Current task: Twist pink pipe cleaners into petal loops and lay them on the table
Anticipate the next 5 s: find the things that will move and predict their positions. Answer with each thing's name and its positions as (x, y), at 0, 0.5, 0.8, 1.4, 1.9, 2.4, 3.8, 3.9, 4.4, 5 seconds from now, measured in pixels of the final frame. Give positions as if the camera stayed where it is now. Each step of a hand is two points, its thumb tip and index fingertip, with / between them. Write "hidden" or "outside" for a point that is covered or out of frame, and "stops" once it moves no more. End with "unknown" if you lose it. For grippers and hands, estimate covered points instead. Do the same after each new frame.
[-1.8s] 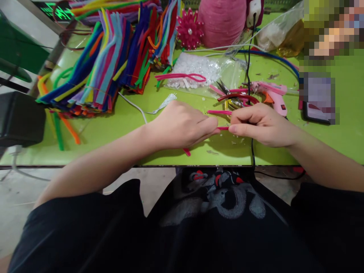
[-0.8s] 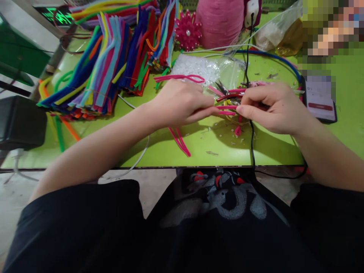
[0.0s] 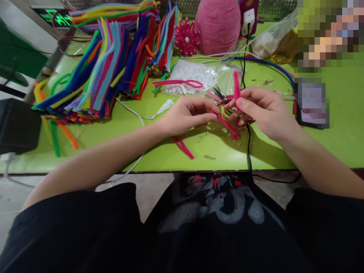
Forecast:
folded pink pipe cleaners: (230, 112) (227, 111) (227, 111) (226, 107) (224, 109) (224, 112) (215, 110) (217, 110) (220, 112) (223, 114)
left hand: (220, 120)/(218, 117) (221, 113)/(220, 110) (217, 108)/(215, 100) (219, 111)/(218, 110) (218, 125)/(219, 126) (215, 127)/(217, 128) (212, 114)/(212, 112) (214, 113)/(213, 112) (212, 119)/(219, 116) (212, 117)/(212, 113)
right hand: (226, 101)/(234, 109) (218, 114)/(230, 110) (214, 115)/(228, 112) (216, 111)/(232, 109) (216, 113)/(225, 115) (215, 119)/(226, 117) (216, 117)/(210, 115) (216, 115)/(215, 121) (220, 110)/(223, 118) (221, 116)/(228, 117)

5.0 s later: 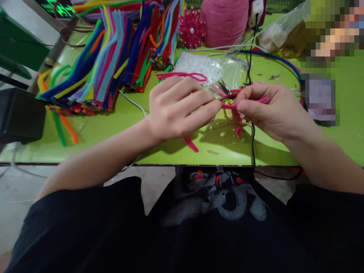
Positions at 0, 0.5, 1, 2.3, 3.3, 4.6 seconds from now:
folded pink pipe cleaners: (229, 107) (229, 103) (230, 111) (227, 110) (218, 131) (221, 106)
left hand: (217, 110)/(217, 107) (217, 108)/(220, 106) (221, 113)/(218, 111) (215, 111)/(216, 118) (229, 135)/(215, 133) (211, 116)/(202, 109)
right hand: (227, 107)/(233, 110) (219, 109)/(225, 107) (212, 117)/(226, 118) (227, 113)/(222, 117) (218, 137)/(228, 153) (209, 117)/(226, 113)

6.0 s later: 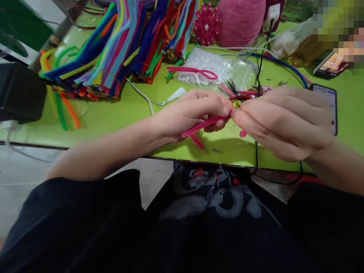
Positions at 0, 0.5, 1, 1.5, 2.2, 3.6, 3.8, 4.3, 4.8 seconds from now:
folded pink pipe cleaners: (227, 116) (238, 100) (237, 105) (231, 113) (233, 106) (225, 119) (228, 107) (229, 107) (232, 110)
left hand: (236, 115)/(222, 119) (248, 102)/(227, 99) (248, 109)/(233, 108) (240, 99)/(233, 109) (232, 116)/(233, 113) (224, 109)/(226, 119) (226, 110)/(228, 115) (233, 113)/(229, 111) (242, 117)/(227, 115)
right hand: (240, 118)/(232, 125) (243, 108)/(240, 107) (237, 112)/(230, 116) (236, 113)/(224, 112) (228, 113)/(235, 108) (231, 119)/(216, 118) (234, 109)/(227, 110) (231, 108)/(232, 114) (233, 107)/(240, 114)

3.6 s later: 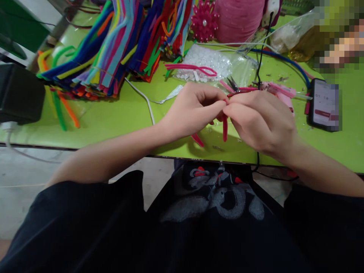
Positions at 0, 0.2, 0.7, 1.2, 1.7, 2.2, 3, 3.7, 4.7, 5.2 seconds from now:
folded pink pipe cleaners: (225, 115) (229, 103) (230, 103) (232, 106) (233, 107) (234, 108) (231, 104) (239, 98) (235, 110) (234, 115)
left hand: (224, 105)/(226, 116) (227, 106)/(229, 112) (234, 109)/(229, 107) (243, 113)/(227, 111) (257, 106)/(232, 112) (257, 110)/(230, 109) (246, 110)/(224, 109) (230, 105)/(234, 100) (231, 112)/(225, 117) (235, 121)/(225, 122)
right hand: (232, 115)/(216, 114) (234, 104)/(227, 106) (231, 104)/(232, 109) (233, 103)/(241, 109) (229, 116)/(239, 124) (235, 110)/(234, 118) (228, 112)/(229, 106) (237, 89)/(240, 95) (237, 111)/(235, 117) (234, 116)/(232, 130)

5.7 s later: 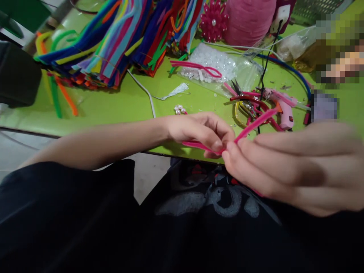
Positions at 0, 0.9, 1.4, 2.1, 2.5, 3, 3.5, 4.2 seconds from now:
folded pink pipe cleaners: (229, 146) (238, 108) (236, 115) (237, 110) (238, 101) (233, 97) (232, 100) (229, 94)
left hand: (226, 169)/(215, 157) (238, 112)/(227, 117) (236, 112)/(237, 104) (236, 110)/(237, 115) (238, 103)/(234, 108) (233, 96)/(224, 99) (239, 94)/(223, 98) (231, 100)/(224, 106)

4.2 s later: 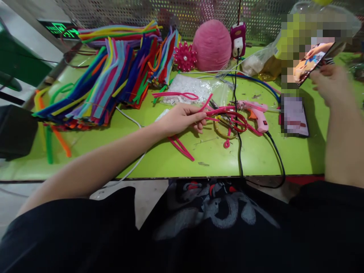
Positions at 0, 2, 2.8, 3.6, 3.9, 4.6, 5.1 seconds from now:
folded pink pipe cleaners: (207, 111) (211, 115) (214, 131) (210, 136) (208, 111) (205, 108) (209, 115)
left hand: (210, 116)/(205, 122) (211, 119)/(202, 131) (214, 130)/(203, 143) (212, 143)/(202, 153) (206, 122)/(208, 130) (206, 118)/(205, 124) (211, 118)/(207, 134)

